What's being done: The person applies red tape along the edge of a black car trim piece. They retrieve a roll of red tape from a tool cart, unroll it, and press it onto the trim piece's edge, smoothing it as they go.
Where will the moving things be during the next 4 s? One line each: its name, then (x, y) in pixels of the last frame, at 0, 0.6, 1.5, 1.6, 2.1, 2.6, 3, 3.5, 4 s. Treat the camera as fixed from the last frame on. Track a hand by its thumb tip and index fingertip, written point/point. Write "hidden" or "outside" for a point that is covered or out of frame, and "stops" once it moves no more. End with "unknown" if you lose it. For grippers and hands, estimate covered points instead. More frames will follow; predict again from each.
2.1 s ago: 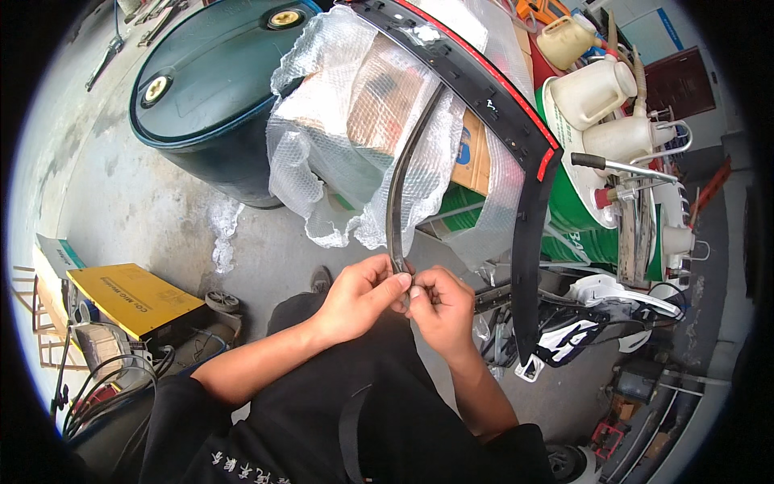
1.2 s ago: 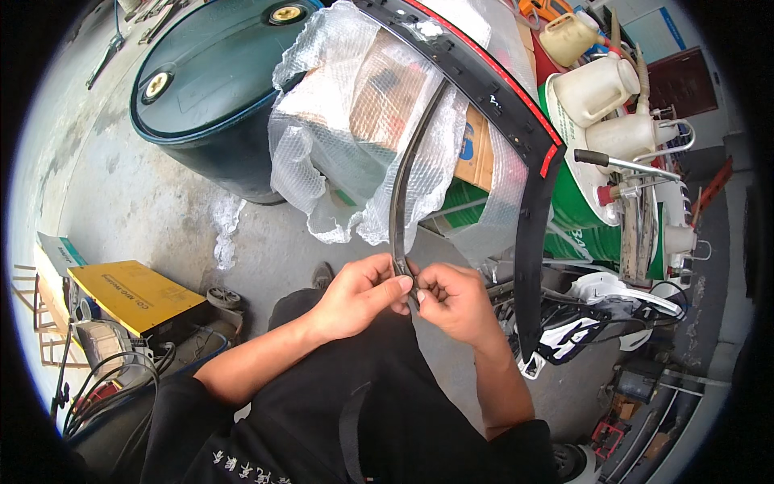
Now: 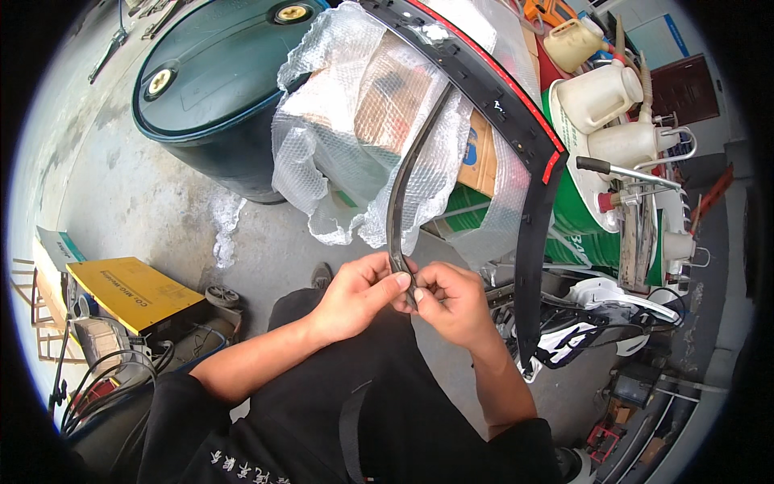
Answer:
long black rubber trim strip: (398, 191) (396, 191) (396, 192) (395, 192) (414, 181) (424, 209) (409, 265) (445, 403) (541, 407)
left hand: (404, 274)/(415, 273) (402, 273)/(413, 271) (402, 273)/(414, 273) (402, 274)/(414, 273) (407, 306)/(389, 305) (337, 267)/(339, 284) (378, 211)/(401, 239) (475, 336)/(473, 345) (544, 410)/(534, 412)
right hand: (415, 293)/(420, 292) (418, 295)/(421, 292) (418, 293)/(420, 290) (418, 293)/(419, 290) (405, 248)/(406, 235) (418, 311)/(429, 291) (418, 376)/(425, 357) (435, 436)/(439, 428) (498, 476)/(499, 473)

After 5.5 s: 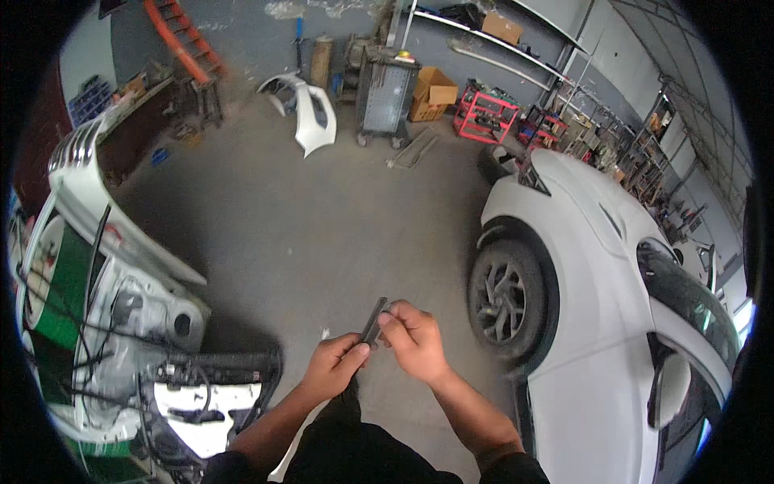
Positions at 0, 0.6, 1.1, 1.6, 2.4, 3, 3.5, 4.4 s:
long black rubber trim strip: (366, 336) (452, 118) (450, 84) (457, 68) (452, 70) (446, 63) (451, 52) (416, 90)
left hand: (361, 347)/(369, 353) (455, 126)/(450, 123) (450, 84)/(449, 87) (454, 64)/(456, 70) (445, 67)/(448, 70) (443, 46)/(446, 51) (448, 43)/(447, 45) (406, 63)/(404, 65)
right hand: (382, 319)/(386, 334) (459, 110)/(462, 114) (453, 83)/(453, 82) (458, 67)/(459, 67) (454, 70)/(452, 68) (448, 77)/(443, 74) (452, 59)/(447, 56) (386, 95)/(385, 97)

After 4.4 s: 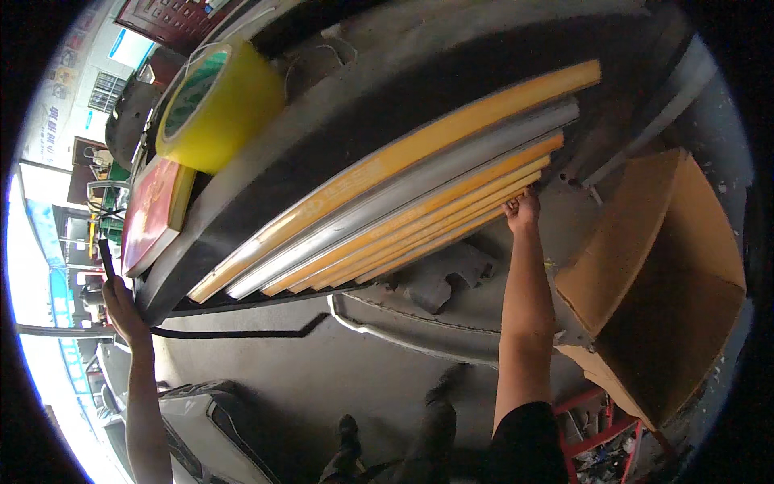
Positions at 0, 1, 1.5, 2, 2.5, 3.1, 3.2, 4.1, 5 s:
long black rubber trim strip: (206, 335) (188, 343) (184, 336) (176, 336) (158, 420) (97, 419) (96, 413) (107, 350) (108, 371)
roll of red tape: hidden (418, 259) (416, 265) (438, 318) (224, 439) (84, 404) (84, 392) (102, 330) (110, 373)
gray tool cart drawer with yellow handle: (453, 238) (419, 294) (419, 294) (419, 294) (419, 294) hidden hidden hidden hidden
left hand: (113, 281)/(115, 280) (126, 293)/(125, 285) (121, 288)/(125, 282) (136, 280)/(138, 280) (138, 386)/(146, 389) (92, 421)/(95, 415) (91, 415)/(93, 408) (101, 343)/(104, 340) (108, 379)/(111, 376)
right hand: (522, 183)/(514, 184) (468, 292)/(475, 283) (436, 245)/(447, 227) (463, 332)/(470, 318) (261, 465)/(273, 413) (84, 388)/(86, 381) (79, 370)/(84, 368) (101, 299)/(103, 300) (112, 361)/(109, 370)

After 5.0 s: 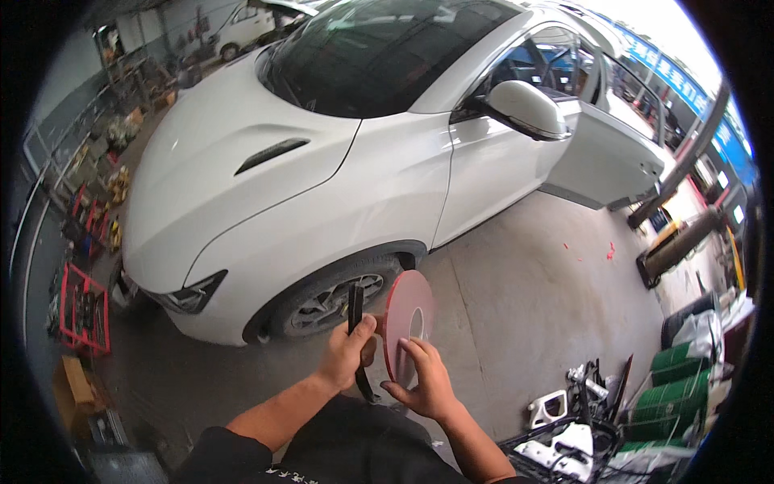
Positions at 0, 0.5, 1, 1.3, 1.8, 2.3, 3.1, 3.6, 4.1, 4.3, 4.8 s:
long black rubber trim strip: (359, 363) (470, 298) (589, 280) (631, 277) (668, 270) (684, 269) (703, 278) (717, 282) (726, 319) (711, 338) (713, 334)
roll of red tape: (410, 324) (496, 278) (608, 295) (651, 313) (680, 291) (695, 280) (714, 284) (723, 308) (736, 331) (732, 328) (725, 327)
left hand: (368, 316)/(387, 324) (496, 266)/(503, 273) (607, 277)/(605, 278) (644, 280)/(640, 280) (678, 271)/(676, 275) (692, 267)/(690, 270) (709, 279)/(707, 279) (723, 281)/(721, 286) (732, 300)/(731, 305) (717, 324)/(715, 327) (718, 325)/(716, 327)
right hand: (387, 387)/(403, 341) (480, 331)/(501, 297) (616, 312)/(617, 309) (665, 327)/(664, 321) (684, 307)/(683, 308) (700, 291)/(699, 291) (718, 285)/(719, 287) (727, 312)/(727, 313) unknown

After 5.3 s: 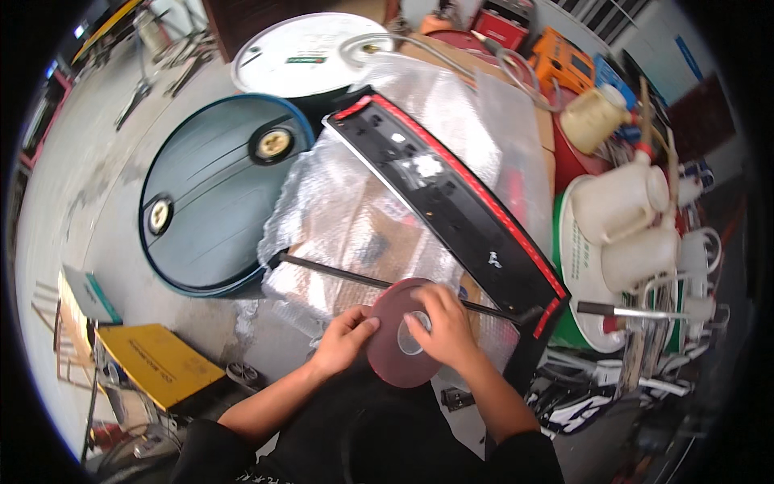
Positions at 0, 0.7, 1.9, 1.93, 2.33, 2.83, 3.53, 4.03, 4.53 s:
long black rubber trim strip: (385, 284) (385, 284) (385, 284) (385, 284) (385, 284) (385, 284) (385, 284) (385, 284) (363, 269)
roll of red tape: (410, 332) (404, 338) (397, 346) (397, 346) (396, 346) (394, 349) (410, 332) (395, 329) (386, 317)
left hand: (375, 321)/(380, 322) (358, 334)/(363, 319) (348, 345)/(356, 327) (348, 346)/(356, 327) (347, 345)/(351, 333) (341, 342)/(341, 335) (310, 310)/(310, 304) (301, 291)/(298, 285) (289, 266)/(286, 261)
right hand: (407, 316)/(416, 290) (382, 353)/(392, 321) (380, 359)/(386, 329) (381, 358)/(386, 329) (378, 361)/(387, 330) (378, 367)/(386, 332) (387, 359)/(377, 327) (356, 325)/(370, 295) (329, 293)/(355, 279)

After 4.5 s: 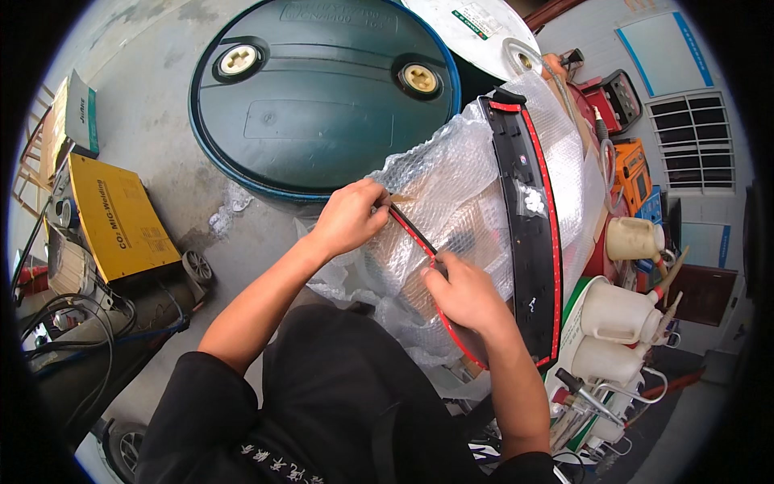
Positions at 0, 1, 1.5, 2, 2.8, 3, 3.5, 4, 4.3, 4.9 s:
long black rubber trim strip: (431, 249) (430, 250) (426, 248) (427, 247) (426, 246) (427, 246) (430, 253) (445, 267) (455, 278) (450, 277)
roll of red tape: (466, 317) (458, 320) (456, 317) (455, 315) (453, 314) (453, 314) (454, 318) (459, 313) (458, 311) (491, 335)
left hand: (383, 213)/(381, 205) (387, 207)/(382, 202) (386, 204)/(379, 200) (388, 203)/(379, 199) (381, 197)/(387, 191) (387, 207)/(393, 198) (391, 216)/(390, 211) stops
right hand: (428, 269)/(443, 264) (425, 267)/(441, 269) (424, 261)/(439, 266) (421, 259)/(439, 264) (421, 255)/(438, 262) (420, 254)/(438, 262) (423, 260)/(441, 266) (434, 286)/(460, 275) (448, 357)/(458, 304) (487, 361)/(490, 325)

